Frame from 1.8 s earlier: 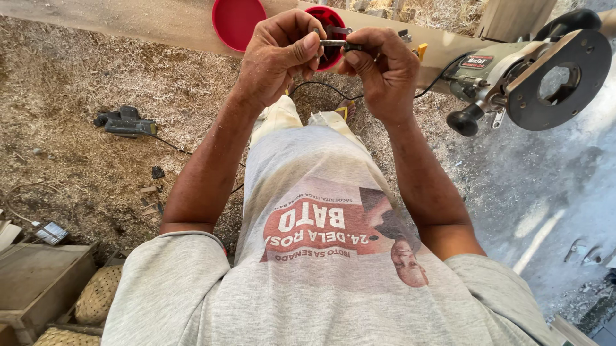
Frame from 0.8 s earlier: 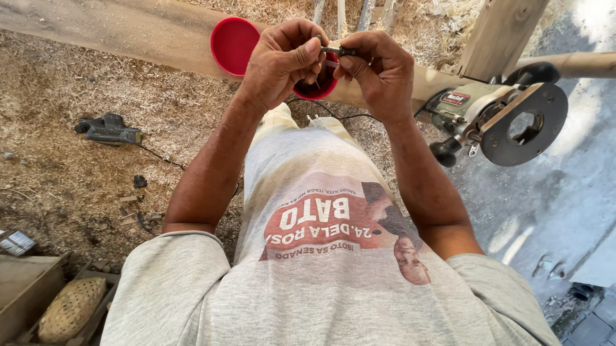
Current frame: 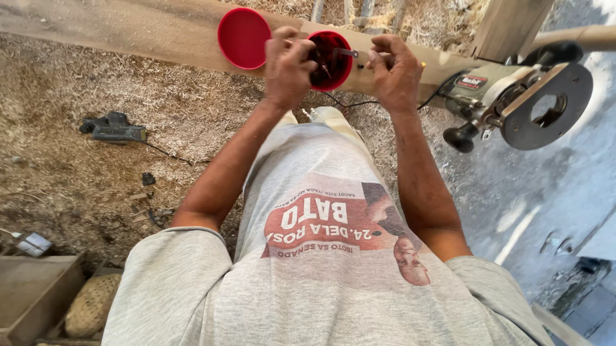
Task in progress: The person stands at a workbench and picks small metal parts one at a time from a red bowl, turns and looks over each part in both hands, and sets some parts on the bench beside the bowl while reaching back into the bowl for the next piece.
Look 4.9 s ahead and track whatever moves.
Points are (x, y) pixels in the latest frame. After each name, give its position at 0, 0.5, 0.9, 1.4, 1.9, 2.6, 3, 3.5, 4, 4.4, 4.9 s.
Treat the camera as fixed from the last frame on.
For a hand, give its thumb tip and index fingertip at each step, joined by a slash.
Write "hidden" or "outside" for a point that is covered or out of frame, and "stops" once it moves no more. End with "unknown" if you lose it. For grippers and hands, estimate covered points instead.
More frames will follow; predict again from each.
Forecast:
small dark metal collet sleeve: hidden hidden hidden hidden hidden hidden hidden (357, 65) (367, 62) (370, 67) (377, 71)
small dark metal collet sleeve: (360, 66) (360, 66) (360, 66) (360, 66) (360, 66) (360, 66) (354, 59) (379, 59) (406, 51) (427, 58) (442, 73)
left hand: (315, 59)/(313, 45) (279, 49)/(258, 6) (307, 76)/(293, 66) (284, 60)/(280, 59) (325, 94)/(327, 91) (328, 79)/(324, 69) (334, 55)/(336, 49) (339, 63)/(347, 56) (341, 58)/(350, 52) (351, 59)/(361, 55) (359, 73)/(369, 61)
right hand: (371, 53)/(374, 42) (369, 99)/(370, 96) (347, 92)/(348, 88) (330, 102)/(333, 98) (340, 108)/(345, 104) (339, 90)/(339, 79) (351, 84)/(350, 77) (358, 72)/(358, 59) (375, 66)/(375, 49) (378, 70)/(378, 54) (377, 77)/(390, 59)

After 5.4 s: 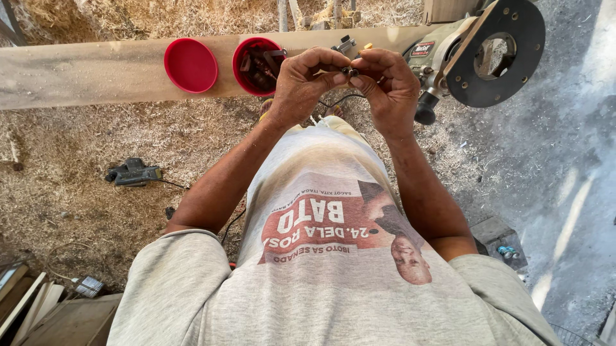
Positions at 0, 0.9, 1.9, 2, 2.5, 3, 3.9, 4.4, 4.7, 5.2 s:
metal router bit: hidden hidden hidden hidden hidden hidden (325, 25) (355, 23) (359, 30) (352, 34)
small dark metal collet sleeve: (346, 71) (342, 70) (342, 76) (342, 76) (276, 38) (278, 32) (285, 18) (314, 7) (321, 14) (310, 18)
left hand: (343, 77)/(346, 63) (346, 79)/(347, 63) (343, 81)/(346, 69) (343, 81)/(346, 69) (284, 44)/(285, 30) (266, 52)/(265, 47) (299, 26)/(302, 15) (344, 29)/(341, 15) (350, 34)/(345, 26) (338, 41)/(335, 20)
right hand: (354, 77)/(366, 54) (353, 77)/(359, 64) (351, 82)/(356, 69) (352, 82)/(357, 69) (356, 69)/(354, 61) (314, 39)/(311, 31) (325, 34)/(324, 20) (366, 31)/(354, 17) (367, 38)/(355, 24) (361, 41)/(353, 27)

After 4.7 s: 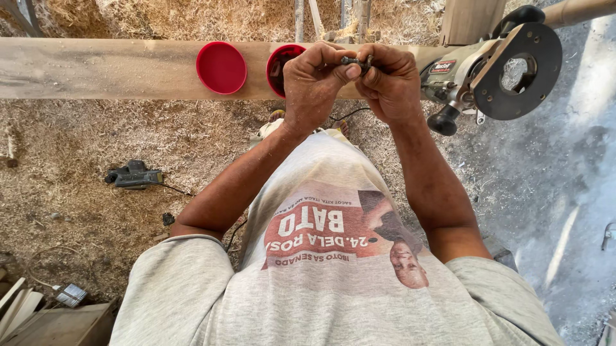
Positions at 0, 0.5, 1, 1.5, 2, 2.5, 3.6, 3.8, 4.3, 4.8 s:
metal router bit: (365, 63) (358, 67) (344, 74) (364, 64) (358, 79) (371, 81) (384, 72) (388, 75) (366, 51) (360, 51)
small dark metal collet sleeve: (347, 61) (342, 64) (331, 62) (320, 61) (337, 73) (356, 76) (325, 58) (332, 65) (337, 70) (349, 77)
left hand: (355, 66)/(351, 59) (345, 73)/(343, 54) (329, 61)/(319, 71) (313, 53)/(317, 65) (348, 83)/(343, 68) (352, 86)/(350, 65) (321, 56)/(329, 60) (317, 60)/(335, 63) (324, 61)/(339, 69) (334, 69)/(347, 77)
right hand: (372, 71)/(361, 58) (366, 74)/(359, 61) (344, 82)/(345, 68) (372, 76)/(371, 59) (367, 88)/(360, 71) (383, 90)/(372, 73) (390, 83)/(393, 66) (376, 71)/(383, 60) (362, 72)/(359, 66) (358, 65)/(362, 70)

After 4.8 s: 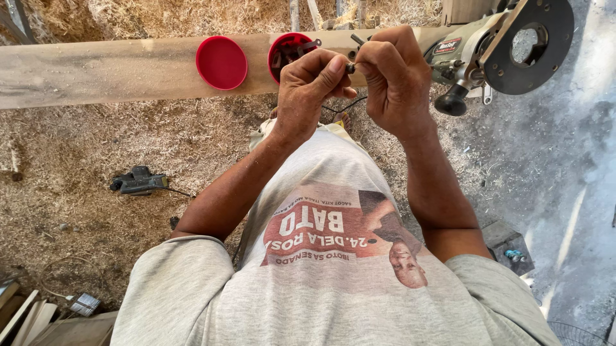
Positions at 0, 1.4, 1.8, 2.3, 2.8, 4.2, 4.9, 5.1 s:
metal router bit: (359, 40) hidden (340, 69) (321, 75) (319, 64) (313, 71) (300, 67) (302, 57)
small dark metal collet sleeve: (349, 68) (345, 59) (284, 59) (307, 75) (308, 67) (281, 67) hidden hidden
left hand: (334, 61)/(347, 69) (334, 64)/(338, 58) (276, 56)/(281, 50) (299, 70)/(305, 69) (312, 69)/(313, 60) (274, 64)/(282, 56) (280, 67)/(279, 61) (280, 68)/(279, 63)
right hand: (358, 56)/(362, 60) (369, 53)/(369, 59) (338, 74)/(341, 69) (319, 85)/(317, 73) (331, 60)/(326, 58) (319, 76)/(316, 63) (307, 67)/(304, 61) (311, 55)/(308, 56)

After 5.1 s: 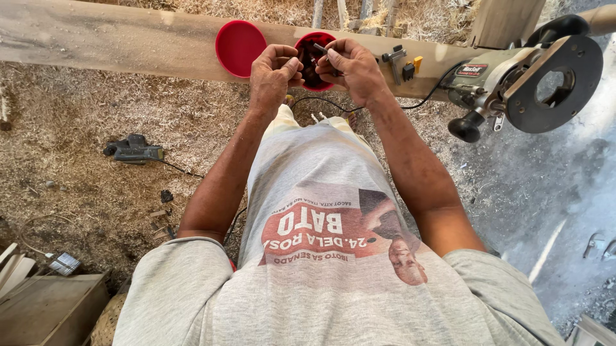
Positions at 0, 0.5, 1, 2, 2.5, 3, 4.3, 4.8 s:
small dark metal collet sleeve: hidden hidden hidden hidden hidden hidden (341, 53) (340, 68)
left hand: (297, 57)/(297, 51) (298, 54)/(299, 49) (297, 59)/(299, 54) (286, 55)/(286, 45) (284, 57)/(285, 50) (285, 60)/(286, 53) (305, 59)/(306, 50) (315, 56)/(317, 44)
right hand: (329, 49)/(326, 49) (329, 47)/(326, 47) (314, 49)/(312, 51) (315, 49)/(316, 45) (314, 46)/(312, 41) (306, 52)/(303, 49) (346, 45)/(347, 43) (345, 58)/(342, 52)

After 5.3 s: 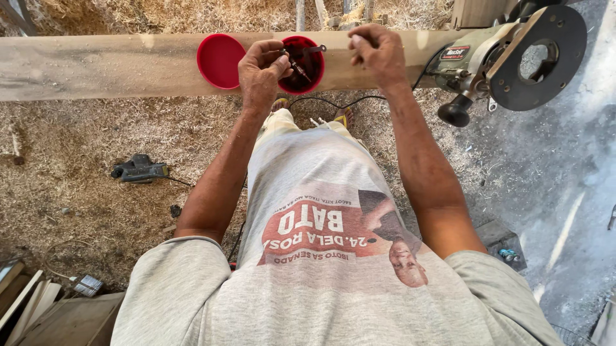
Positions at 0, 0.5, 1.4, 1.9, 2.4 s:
small dark metal collet sleeve: hidden hidden (352, 59) (355, 80) (378, 98)
small dark metal collet sleeve: (285, 54) (293, 49) (321, 69) (348, 78) (374, 94)
left hand: (287, 50)/(285, 38) (293, 43)/(294, 30) (322, 71)/(324, 57) (343, 81)/(352, 58) (369, 94)/(384, 70)
right hand: (354, 34)/(348, 31) (387, 47)/(386, 41) (344, 58)/(349, 46) (348, 87)/(359, 77) (372, 108)/(384, 98)

